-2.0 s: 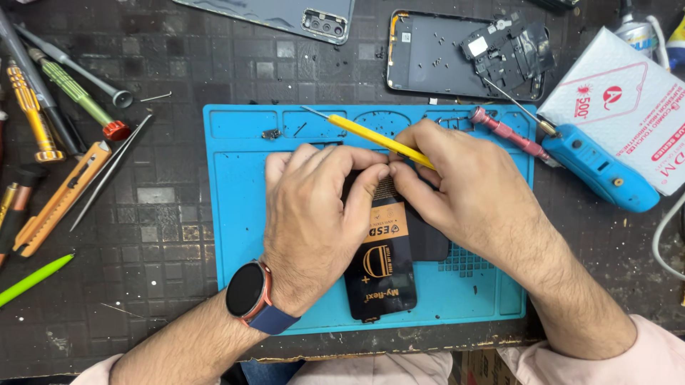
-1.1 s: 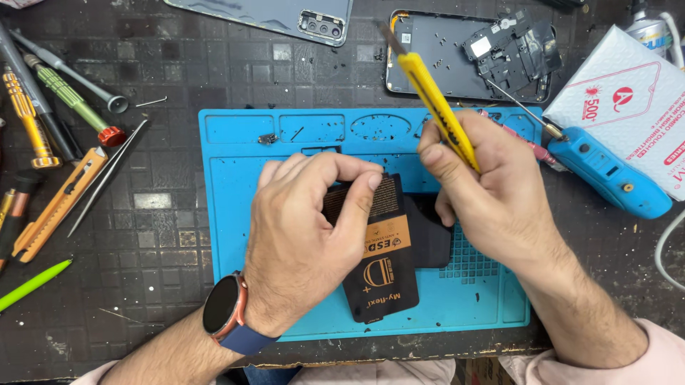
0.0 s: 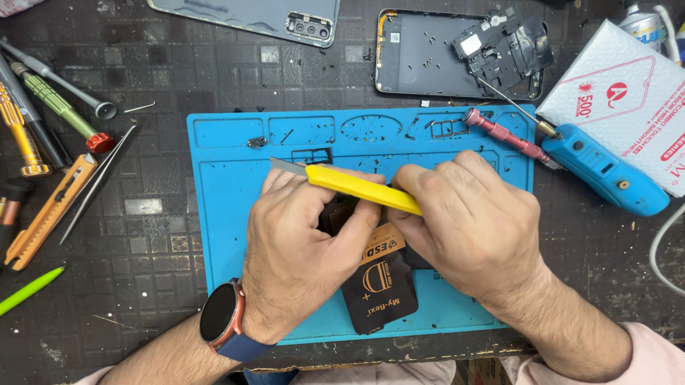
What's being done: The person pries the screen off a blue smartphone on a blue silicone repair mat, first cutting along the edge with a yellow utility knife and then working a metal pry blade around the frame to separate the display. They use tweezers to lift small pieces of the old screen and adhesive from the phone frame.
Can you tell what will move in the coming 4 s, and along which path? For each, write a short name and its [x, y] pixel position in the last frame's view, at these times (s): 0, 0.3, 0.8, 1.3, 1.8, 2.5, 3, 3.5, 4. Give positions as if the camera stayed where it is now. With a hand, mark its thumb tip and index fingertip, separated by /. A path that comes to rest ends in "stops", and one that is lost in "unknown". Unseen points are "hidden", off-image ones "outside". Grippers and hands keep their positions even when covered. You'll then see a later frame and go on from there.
yellow utility knife: [359, 186] [357, 205] [467, 137] [477, 117] [433, 152] [419, 161] outside outside hidden
black and orange screen protector sheet: [372, 262] [368, 269] [284, 135] hidden hidden hidden hidden hidden hidden
left hand: [376, 200]/[374, 183] [368, 207]/[365, 191] [123, 61]/[171, 40] outside [406, 206]/[412, 183] [395, 211]/[396, 213] [409, 252]/[414, 247] [393, 265]/[395, 254] [171, 180]/[169, 169]
right hand: [395, 201]/[406, 178] [384, 207]/[406, 184] [466, 154]/[485, 153] [466, 170]/[457, 172] [430, 193]/[426, 192] [425, 191]/[418, 192] outside/[667, 93] [666, 65]/[634, 81] [599, 102]/[581, 101]

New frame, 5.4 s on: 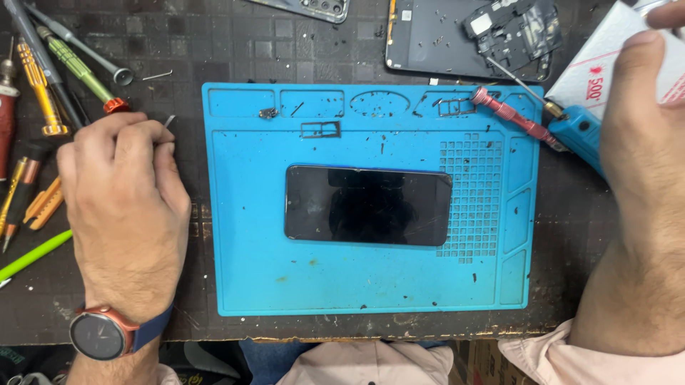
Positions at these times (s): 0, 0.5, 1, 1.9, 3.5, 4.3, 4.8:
metal tweezers: [167, 124] [147, 154] [385, 137] [491, 129] hidden hidden outside
white padded packet with red print: [610, 73] [610, 73] [610, 73] [610, 73] [658, 62] outside [643, 67]
left hand: [162, 154]/[160, 144] [125, 100]/[119, 90] [405, 85]/[395, 90] [364, 92]/[360, 96] [125, 69]/[141, 78] [120, 54]/[140, 60] [312, 99]/[308, 90]
right hand: [655, 65]/[645, 44] [578, 76]/[577, 60] [409, 210]/[404, 188] [463, 168]/[441, 172] [616, 114]/outside [674, 96]/outside [599, 118]/[615, 86]

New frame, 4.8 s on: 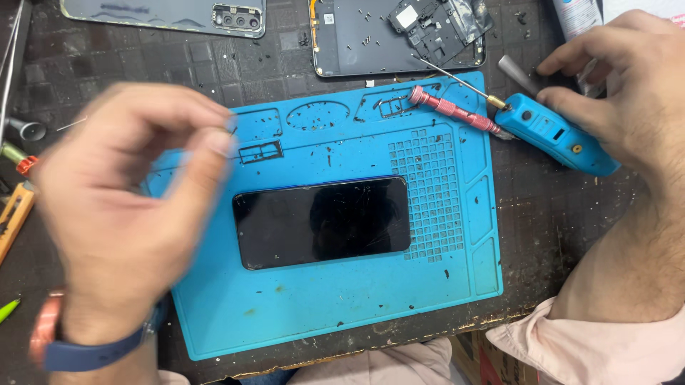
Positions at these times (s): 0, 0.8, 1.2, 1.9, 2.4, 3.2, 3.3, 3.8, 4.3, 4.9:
blue smartphone: [321, 222] [321, 222] [321, 222] [321, 222] [321, 222] [321, 222] [321, 222] [326, 214] [320, 188] [340, 200]
metal tweezers: [520, 76] [555, 95] [460, 126] [466, 140] [462, 142] [464, 99] [469, 96] [489, 89] [513, 84] [512, 86]
left hand: [211, 144]/[203, 135] [344, 196]/[345, 183] [337, 185]/[338, 171] [332, 189]/[327, 173] [332, 188]/[328, 173] [334, 197]/[318, 157] [335, 224]/[312, 158] [329, 255]/[313, 172] [322, 244]/[304, 154] [333, 242]/[330, 163]
right hand: [546, 98]/[556, 62] [566, 84]/[564, 76] [417, 138]/[447, 104] [401, 157]/[444, 123] [401, 162]/[444, 126] [422, 123]/[453, 79] [430, 115]/[459, 70] [463, 102]/[492, 57] [505, 92]/[533, 63] [503, 94]/[527, 65]

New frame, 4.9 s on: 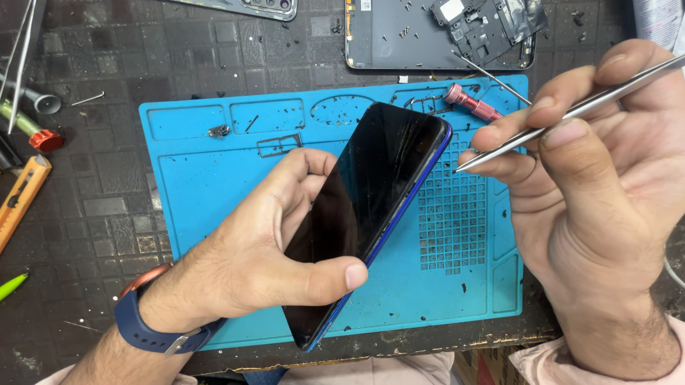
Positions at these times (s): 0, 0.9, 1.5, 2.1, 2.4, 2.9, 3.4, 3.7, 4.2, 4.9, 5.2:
blue smartphone: [362, 219] [343, 218] [334, 232] [339, 244] [363, 208] [372, 220] [386, 218] [382, 215] [381, 219] [375, 216] [372, 216]
metal tweezers: [578, 111] [600, 119] [574, 156] [500, 222] [539, 219] [533, 211] [530, 235] [506, 271] [480, 292] stops
left hand: [353, 275]/[353, 177] [328, 227]/[334, 183] [326, 263]/[314, 220] [343, 268]/[351, 240] [359, 244]/[361, 211] [344, 263]/[368, 239] [327, 269]/[332, 260] [334, 257]/[335, 250] [341, 266]/[334, 257] [341, 260]/[328, 261] [346, 262]/[328, 261]
right hand: [569, 122]/[601, 89] [595, 123]/[600, 113] [595, 165]/[581, 163] [474, 220]/[536, 187] [514, 215]/[565, 190] [505, 201]/[525, 203] [507, 226]/[566, 206] [475, 253]/[519, 242] [437, 307]/[502, 282] [430, 285]/[496, 280] [437, 285]/[500, 274]

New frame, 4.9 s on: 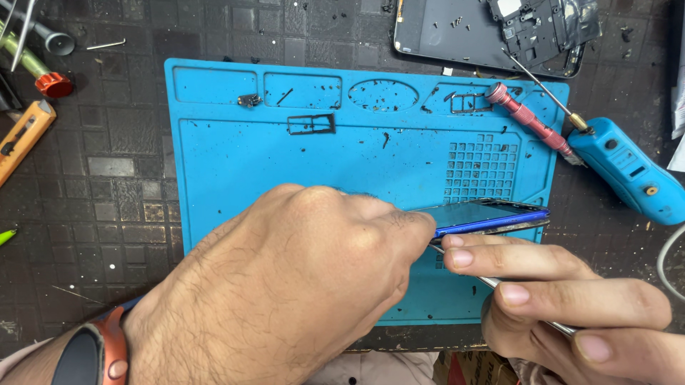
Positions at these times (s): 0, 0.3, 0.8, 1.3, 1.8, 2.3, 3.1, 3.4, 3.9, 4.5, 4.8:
metal tweezers: [541, 312] [540, 312] [548, 306] [551, 298] [557, 296] [564, 272] [555, 276] stops
right hand: [474, 297]/[571, 304] [483, 297]/[574, 298] [497, 290]/[567, 289] [499, 270]/[527, 264] [510, 259]/[512, 261] [527, 254]/[564, 240] [513, 255]/[565, 243] [509, 263]/[583, 239] [509, 265]/[606, 246] [506, 264]/[582, 246] [505, 265]/[583, 243]

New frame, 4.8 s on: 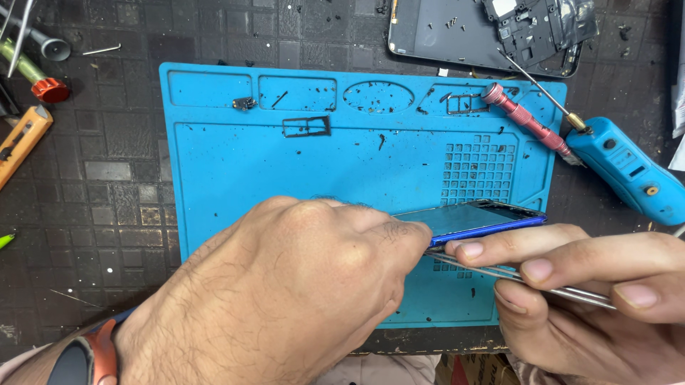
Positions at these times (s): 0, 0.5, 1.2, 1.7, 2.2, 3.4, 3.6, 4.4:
metal tweezers: [551, 288] [548, 289] [551, 291] [551, 292] [550, 292] [547, 302] [549, 303] [548, 294]
left hand: [387, 267]/[380, 268] [391, 271]/[384, 267] [390, 272]/[385, 270] [390, 272]/[380, 271] [382, 278]/[374, 272] [388, 284]/[385, 270] [387, 287]/[385, 271] [387, 277]/[388, 265]
right hand: [504, 273]/[582, 253] [500, 278]/[595, 262] [499, 270]/[537, 267] [497, 273]/[546, 267] [496, 277]/[541, 263] [492, 287]/[549, 276] [494, 291]/[525, 272] [498, 290]/[572, 270]

